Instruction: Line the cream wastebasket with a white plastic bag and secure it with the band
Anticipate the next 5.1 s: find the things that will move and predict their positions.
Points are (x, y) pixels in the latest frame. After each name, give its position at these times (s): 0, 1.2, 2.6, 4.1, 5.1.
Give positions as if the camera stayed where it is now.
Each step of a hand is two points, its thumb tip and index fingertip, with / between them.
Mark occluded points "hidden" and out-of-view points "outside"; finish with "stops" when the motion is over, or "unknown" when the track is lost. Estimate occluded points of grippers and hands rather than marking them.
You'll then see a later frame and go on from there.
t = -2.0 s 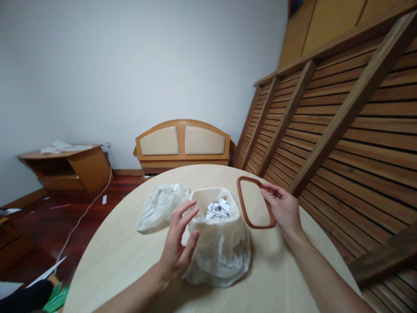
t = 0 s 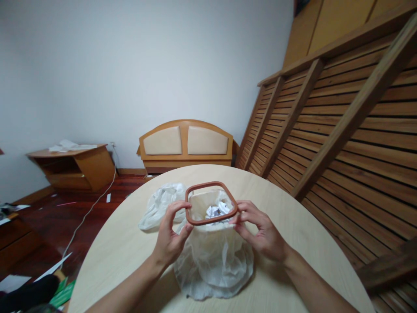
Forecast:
cream wastebasket with white liner: (214, 243) (215, 245) (214, 245) (214, 246) (222, 253)
brown rectangular band: (211, 203) (214, 206) (210, 205) (214, 213) (222, 223)
left hand: (190, 223)/(188, 206) (197, 240)/(193, 216) (183, 215)/(190, 211) (186, 224)/(197, 218) (200, 234)/(196, 227)
right hand: (235, 225)/(232, 227) (246, 219)/(236, 197) (241, 215)/(234, 193) (238, 220)/(230, 204) (241, 228)/(228, 198)

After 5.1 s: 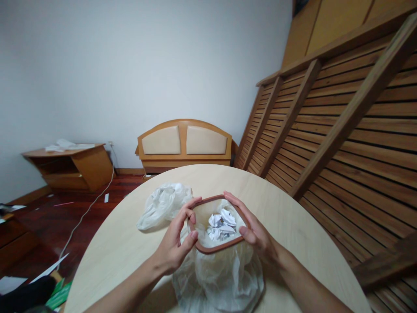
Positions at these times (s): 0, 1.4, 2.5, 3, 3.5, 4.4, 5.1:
cream wastebasket with white liner: (219, 254) (231, 205) (210, 191) (177, 179) (170, 176) stops
brown rectangular band: (219, 223) (234, 182) (202, 169) (168, 163) stops
crumpled white plastic bag: (164, 205) (159, 236) (169, 234) (169, 234) (161, 242) (145, 211) (137, 207)
left hand: (197, 235)/(194, 228) (186, 221)/(179, 227) (211, 187)/(212, 181) (177, 174)/(178, 170) (176, 242)/(186, 216) (147, 213)/(142, 213) (188, 209)/(189, 198)
right hand: (239, 228)/(226, 198) (241, 201)/(254, 180) (238, 225)/(235, 203) (238, 224)/(235, 205) (236, 225)/(234, 209) (234, 225)/(233, 210) (232, 223)/(231, 211)

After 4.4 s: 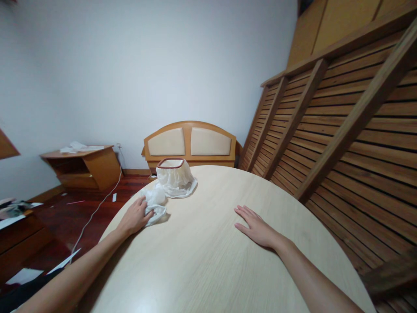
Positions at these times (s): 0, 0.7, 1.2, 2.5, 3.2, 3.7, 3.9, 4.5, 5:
cream wastebasket with white liner: (175, 177) (175, 177) (175, 177) (175, 177) (175, 177) (175, 177) (176, 177) (186, 178) (208, 190)
brown rectangular band: (171, 163) (171, 163) (171, 163) (171, 163) (171, 163) (171, 163) (170, 164) (184, 164) (211, 182)
left hand: (153, 211)/(148, 211) (191, 208)/(192, 198) (213, 213)/(213, 204) (215, 215)/(215, 205) (210, 209)/(210, 205) (189, 176)/(192, 173) (182, 172)/(183, 164) (187, 174)/(190, 172) (208, 202)/(216, 196)
right hand: (235, 224)/(234, 210) (233, 222)/(233, 210) (221, 218)/(226, 205) stops

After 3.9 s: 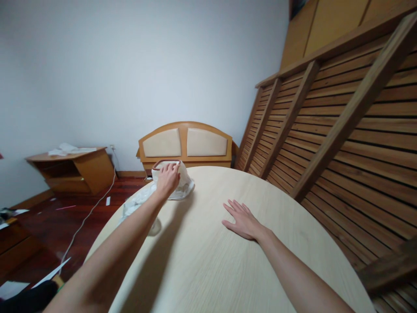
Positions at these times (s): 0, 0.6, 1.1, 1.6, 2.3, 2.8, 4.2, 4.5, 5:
cream wastebasket with white liner: (173, 179) (183, 180) (206, 192) (215, 203) (214, 205) (213, 210) (215, 211) stops
brown rectangular band: (166, 165) (180, 165) (209, 183) (218, 193) (218, 193) (220, 191) (234, 208) (236, 209) (237, 210)
left hand: (179, 174)/(180, 166) (185, 175)/(188, 173) (207, 205)/(215, 198) (212, 218)/(222, 212) (214, 215)/(201, 193) (215, 217)/(200, 191) (223, 230)/(217, 205) (224, 231)/(219, 205) (225, 233)/(221, 207)

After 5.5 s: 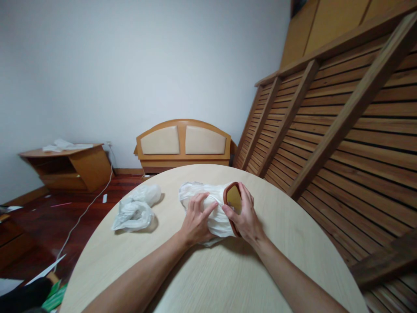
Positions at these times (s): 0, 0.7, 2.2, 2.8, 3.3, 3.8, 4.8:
brown rectangular band: (234, 207) (236, 208) (224, 194) (224, 194) (225, 193) (225, 192) (228, 190)
left hand: (221, 229)/(217, 203) (223, 231)/(219, 206) (215, 218)/(202, 191) stops

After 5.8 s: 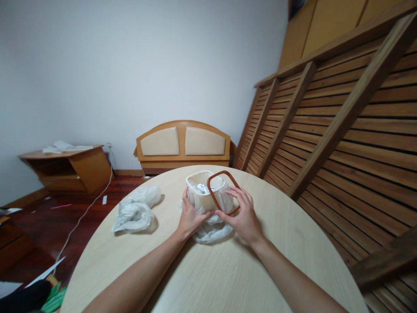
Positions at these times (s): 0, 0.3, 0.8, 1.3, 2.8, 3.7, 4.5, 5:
brown rectangular band: (225, 193) (225, 193) (223, 192) (214, 199) (241, 177) (258, 193) (257, 188) (257, 187)
left hand: (212, 212)/(188, 187) (212, 215)/(186, 187) (200, 206)/(190, 186) (196, 211)/(203, 207) (198, 208)/(204, 193) (199, 209)/(204, 193) (197, 209)/(202, 193) (201, 219)/(207, 209)
right hand: (217, 210)/(225, 192) (217, 211)/(225, 193) (216, 212)/(224, 195) (211, 227)/(217, 202) (241, 196)/(237, 193) (256, 201)/(253, 202) (251, 198)/(252, 191) (246, 193)/(244, 194)

